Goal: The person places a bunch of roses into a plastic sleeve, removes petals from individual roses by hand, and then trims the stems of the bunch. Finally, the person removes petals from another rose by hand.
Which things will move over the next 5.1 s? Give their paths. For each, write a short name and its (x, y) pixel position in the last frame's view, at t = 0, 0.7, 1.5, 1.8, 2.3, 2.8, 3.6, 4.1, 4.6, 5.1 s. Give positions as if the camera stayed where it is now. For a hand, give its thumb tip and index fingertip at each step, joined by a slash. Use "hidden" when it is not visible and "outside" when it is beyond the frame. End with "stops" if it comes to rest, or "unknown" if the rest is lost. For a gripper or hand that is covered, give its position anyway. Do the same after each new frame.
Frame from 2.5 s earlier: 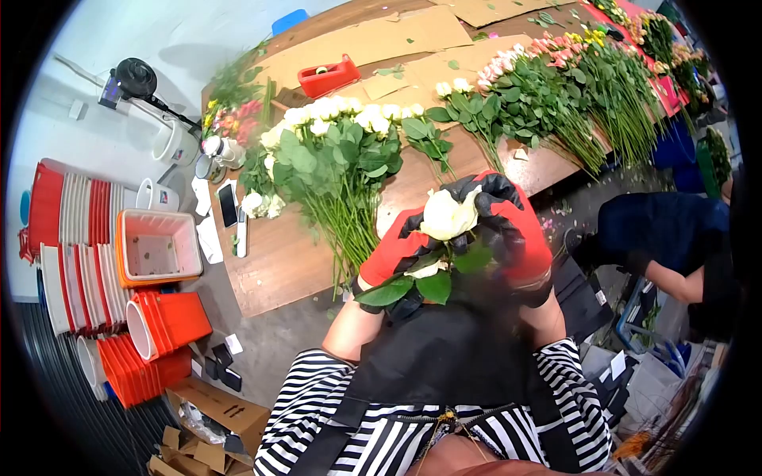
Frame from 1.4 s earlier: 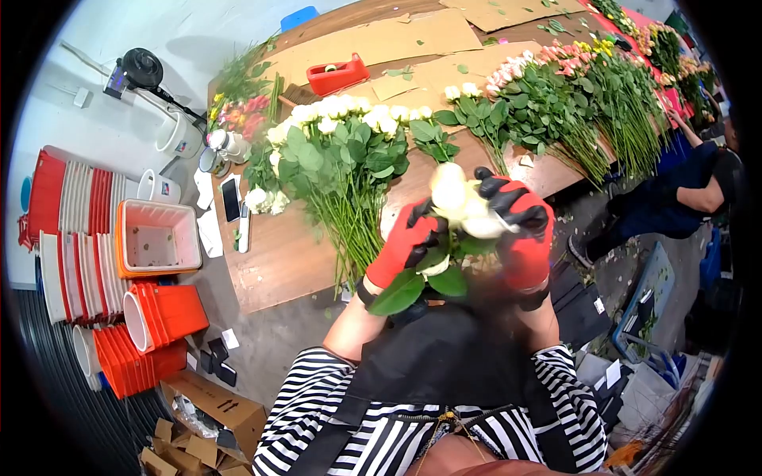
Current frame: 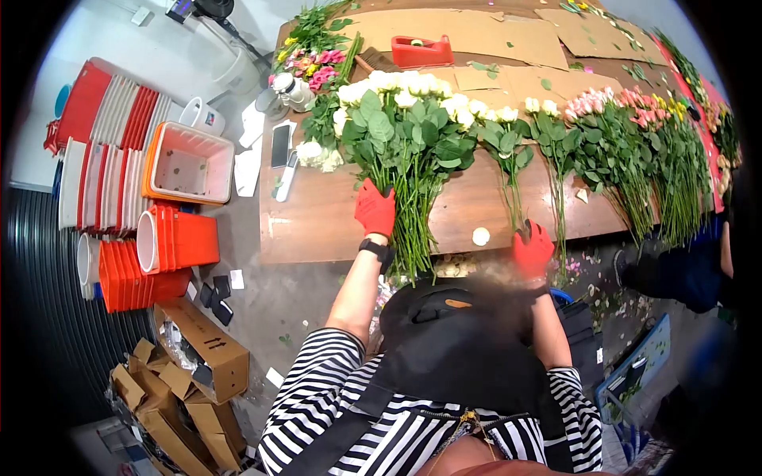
white rose: hidden (420, 138) (461, 65) (476, 142) (491, 205) (523, 234) (527, 234) (530, 224) (503, 208) (526, 216)
left hand: (389, 191)/(371, 184) (404, 200)/(391, 188) (416, 197)/(405, 180) (435, 165)/(431, 138) (480, 217)/(481, 187) (498, 245)/(502, 220) (503, 241)/(515, 222) (511, 236)/(510, 211) (509, 222)/(491, 195) (515, 226)/(506, 209)
right hand: (517, 234)/(530, 222) (447, 204)/(451, 180) (478, 156)/(475, 134) (505, 229)/(503, 210) (537, 250)/(556, 219) (552, 245)/(561, 221) (566, 257)/(563, 239) (544, 235)/(570, 206) (540, 272)/(559, 240) (559, 226)/(571, 205)

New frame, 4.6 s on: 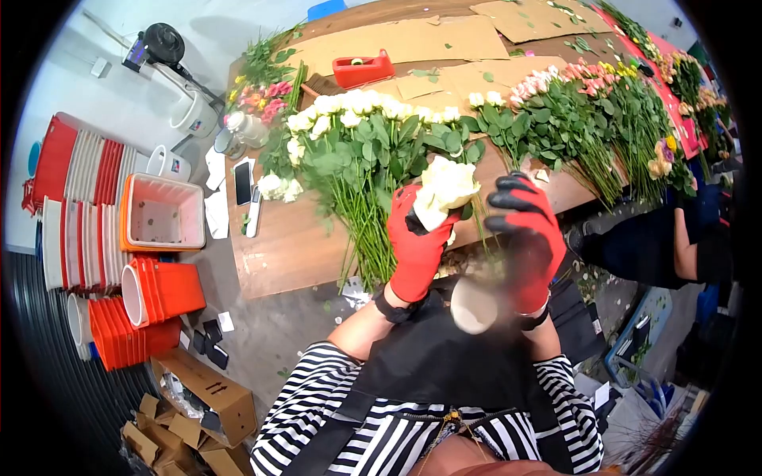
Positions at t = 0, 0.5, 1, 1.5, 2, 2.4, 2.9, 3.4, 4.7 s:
white rose: (445, 202) (467, 204) (466, 202) (442, 195) (439, 198) (458, 207) (348, 187) (352, 206) (387, 190)
small bunch of white roses: (455, 140) (455, 140) (455, 140) (455, 140) (455, 140) (455, 140) (455, 140) (455, 140) (491, 146)
left hand: (454, 214)/(432, 192) (459, 216)/(447, 202) (450, 218)/(436, 192) (442, 208)/(436, 185) (447, 214)/(421, 189) (458, 223)/(434, 195) (340, 187)/(326, 160) (346, 200)/(339, 184) (383, 190)/(379, 170)
right hand: (486, 254)/(496, 219) (500, 207)/(508, 183) (491, 226)/(505, 192) (478, 254)/(495, 227) (499, 217)/(512, 187) (476, 222)/(492, 194) (445, 269)/(451, 212) (470, 221)/(488, 202) (493, 224)/(504, 211)

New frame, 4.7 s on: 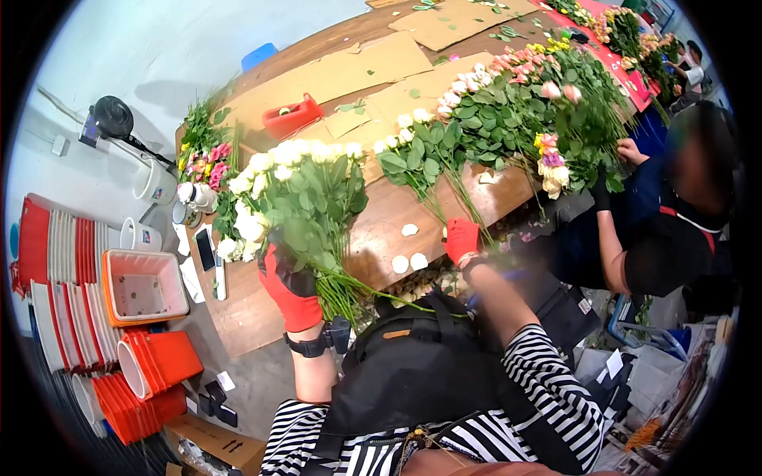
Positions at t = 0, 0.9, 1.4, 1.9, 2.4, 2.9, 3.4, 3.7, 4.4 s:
white rose: (300, 250) (323, 232) (339, 220) (342, 203) (434, 138) (406, 152) (371, 184) stops
white rose: hidden hidden hidden hidden hidden hidden (343, 188) (341, 170) (358, 235)
small bunch of white roses: (413, 170) (457, 117) (507, 116) stops
left hand: (302, 248)/(293, 231) (319, 230)/(312, 215) (331, 217)/(322, 200) (331, 193)/(325, 179) (416, 175)/(401, 158) (432, 294)/(430, 269) (350, 259)/(340, 257) (352, 267)/(340, 255) (319, 258)/(312, 228)
right hand: (443, 241)/(452, 225) (491, 187)/(499, 172) (514, 167)/(521, 160) (453, 238)/(444, 207) (475, 237)/(472, 222) (448, 236)/(444, 223) (390, 245)/(391, 230) (342, 233)/(343, 223) (404, 287)/(408, 274)

